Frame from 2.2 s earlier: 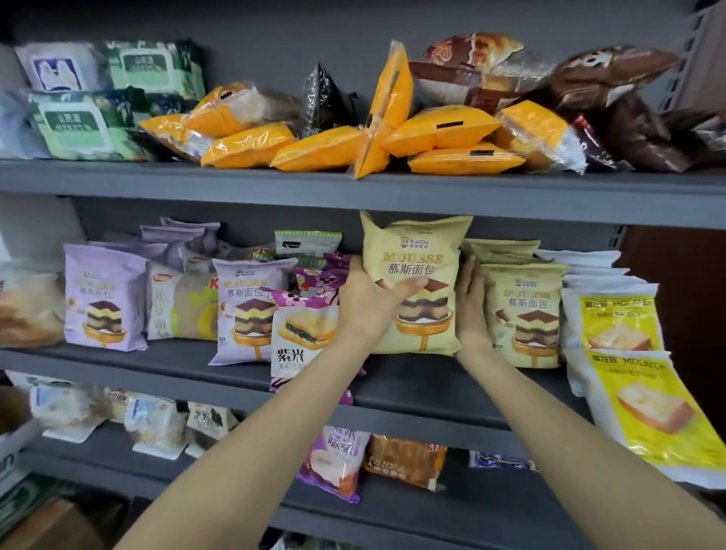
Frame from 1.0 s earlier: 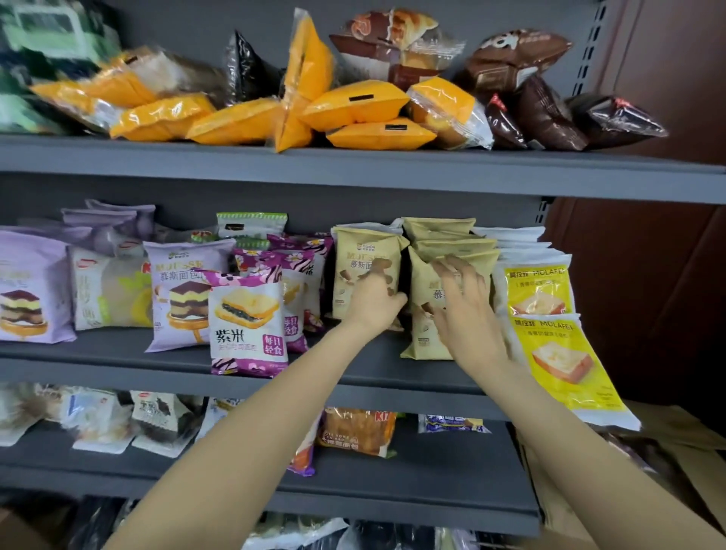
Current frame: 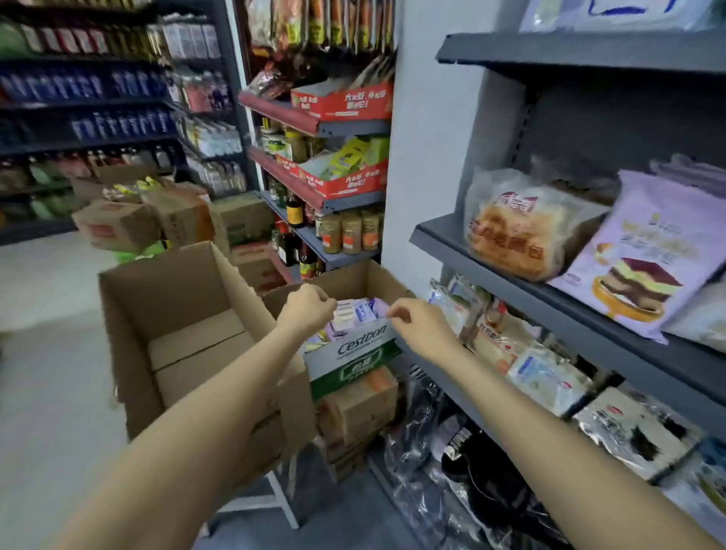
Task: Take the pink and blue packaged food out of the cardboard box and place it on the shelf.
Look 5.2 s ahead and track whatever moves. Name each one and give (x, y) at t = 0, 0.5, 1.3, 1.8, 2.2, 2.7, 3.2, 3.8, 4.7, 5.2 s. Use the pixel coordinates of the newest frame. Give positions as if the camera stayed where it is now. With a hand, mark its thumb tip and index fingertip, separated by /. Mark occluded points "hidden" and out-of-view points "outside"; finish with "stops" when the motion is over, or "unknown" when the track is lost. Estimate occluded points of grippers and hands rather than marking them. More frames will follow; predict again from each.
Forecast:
pink and blue taro bread packet: (357, 314) (357, 314) (346, 311) (309, 258) (321, 200) outside hidden hidden hidden hidden
pink and blue taro bread packet: hidden (373, 293) (373, 313) (345, 254) (380, 207) outside hidden hidden hidden hidden
left hand: (329, 301)/(332, 315) (318, 298)/(313, 305) (342, 312)/(329, 301) (317, 267)/(291, 260) (334, 210)/(306, 195) outside unknown
right hand: (394, 318)/(383, 321) (351, 304)/(358, 302) (374, 316)/(386, 309) (349, 252)/(361, 253) (362, 197)/(403, 190) unknown

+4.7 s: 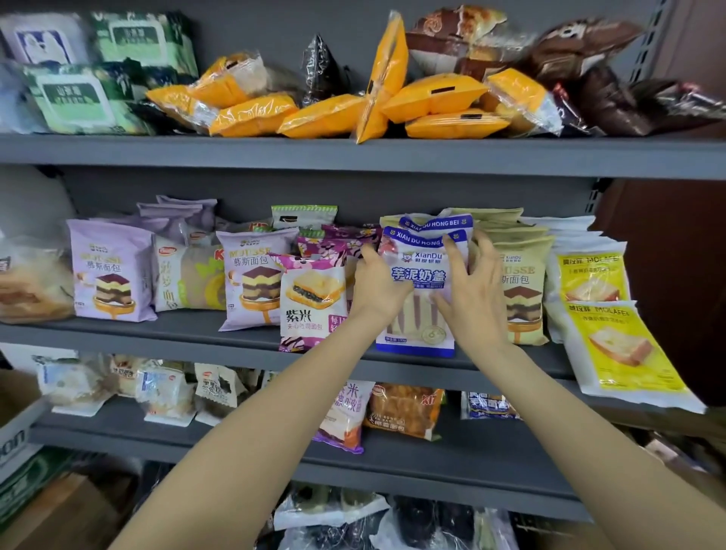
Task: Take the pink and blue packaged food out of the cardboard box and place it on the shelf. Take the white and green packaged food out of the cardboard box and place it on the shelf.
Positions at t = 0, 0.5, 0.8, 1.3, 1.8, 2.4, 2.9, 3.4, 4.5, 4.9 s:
pink and blue taro bread packet: (437, 227) (438, 228) (440, 225) (438, 224) (436, 223) (344, 230) stops
left hand: (407, 282)/(376, 253) (406, 278)/(389, 233) (399, 267)/(380, 223) (398, 271)/(377, 248) (398, 264)/(381, 229) (50, 308)/(57, 320) outside outside outside outside
right hand: (435, 296)/(452, 241) (423, 282)/(446, 228) (435, 286)/(441, 229) (418, 289)/(433, 227) (417, 280)/(428, 226) (101, 318)/(95, 320) outside outside outside outside

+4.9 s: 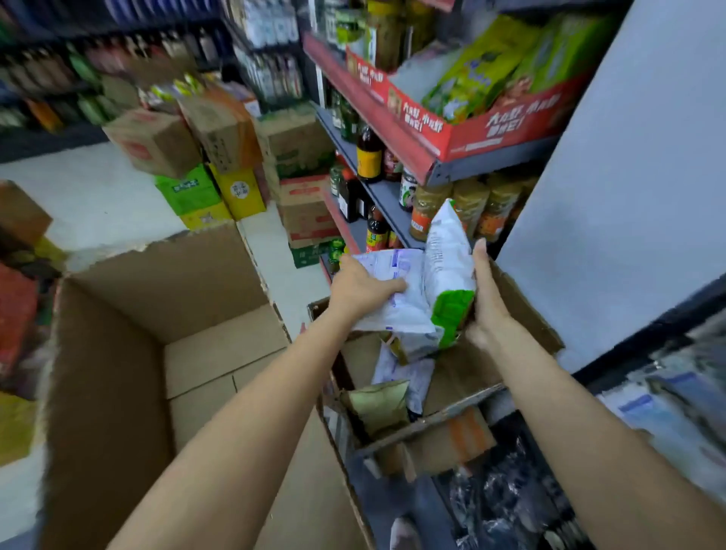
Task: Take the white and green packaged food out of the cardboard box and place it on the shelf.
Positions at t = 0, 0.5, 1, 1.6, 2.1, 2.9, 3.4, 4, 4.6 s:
white and green chocolate bread packet: (449, 276) outside hidden hidden hidden hidden hidden hidden hidden
white and navy toast packet: (391, 291) (540, 413) hidden hidden hidden hidden hidden hidden hidden
left hand: (403, 279)/(353, 264) (533, 287)/(524, 337) unknown
right hand: (475, 245)/(431, 258) outside/(676, 218) unknown

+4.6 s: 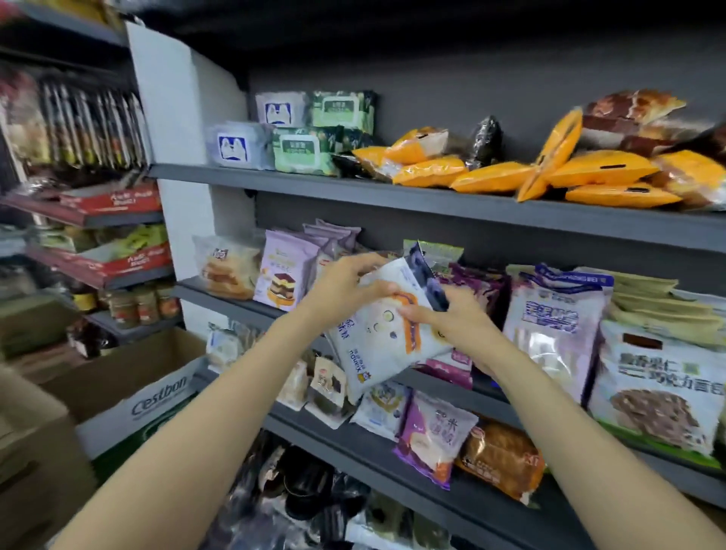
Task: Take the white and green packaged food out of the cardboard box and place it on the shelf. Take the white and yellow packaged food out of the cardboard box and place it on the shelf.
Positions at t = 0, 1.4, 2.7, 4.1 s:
white and navy toast packet: (383, 323) (188, 221) (213, 221) hidden
left hand: (401, 285)/(394, 270) (213, 221)/(216, 207) (216, 219)/(225, 218) (106, 389)/(101, 402)
right hand: (398, 309)/(419, 317) (223, 224)/(224, 212) (238, 212)/(238, 213) (149, 391)/(149, 393)

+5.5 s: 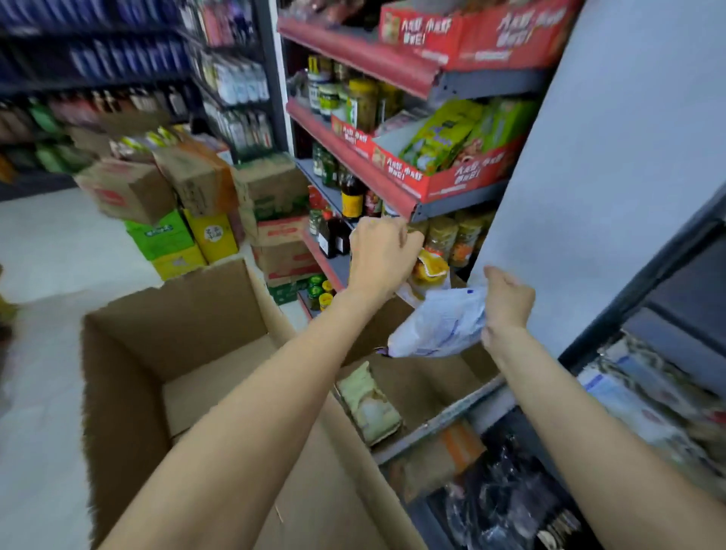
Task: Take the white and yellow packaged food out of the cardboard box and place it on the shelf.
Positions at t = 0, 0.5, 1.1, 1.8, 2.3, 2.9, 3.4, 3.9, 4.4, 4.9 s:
white and navy toast packet: (440, 323) (583, 326) outside outside outside outside outside outside outside hidden
white and yellow sandwich packet: (424, 273) (402, 347) (579, 259) (724, 200) outside outside outside outside outside outside
left hand: (411, 233)/(395, 251) (556, 241)/(479, 258) (692, 105)/(622, 153) outside outside outside (720, 117)/outside outside (625, 189)/(639, 178) (405, 335)/(409, 347)
right hand: (482, 267)/(474, 283) (538, 131)/(589, 186) outside/(716, 130) outside outside outside outside outside outside/(722, 116) (436, 337)/(435, 328)

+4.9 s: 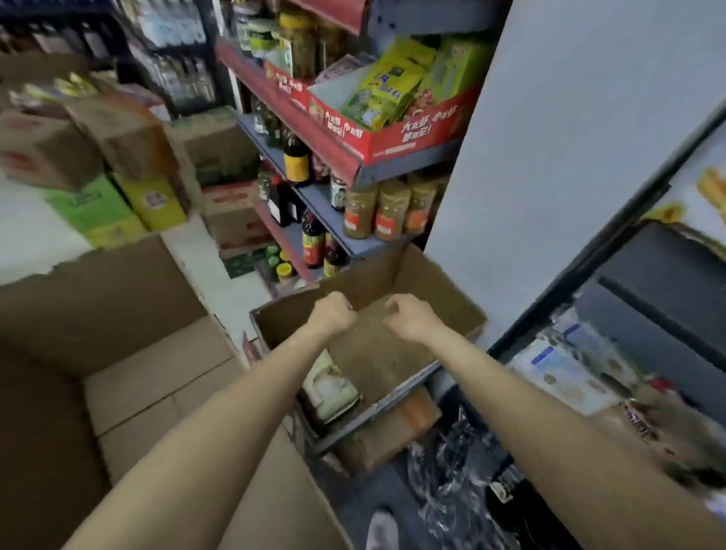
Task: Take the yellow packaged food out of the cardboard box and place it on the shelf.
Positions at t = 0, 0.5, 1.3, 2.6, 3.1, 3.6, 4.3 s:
pale yellow snack packet: (329, 388) (323, 378) (378, 277) outside outside outside outside
left hand: (351, 315)/(355, 328) (310, 365)/(310, 372) (354, 256)/(351, 259) outside/(722, 135) outside (719, 238)/outside outside
right hand: (383, 316)/(384, 305) (330, 371)/(345, 353) (380, 261)/(402, 267) outside outside outside outside

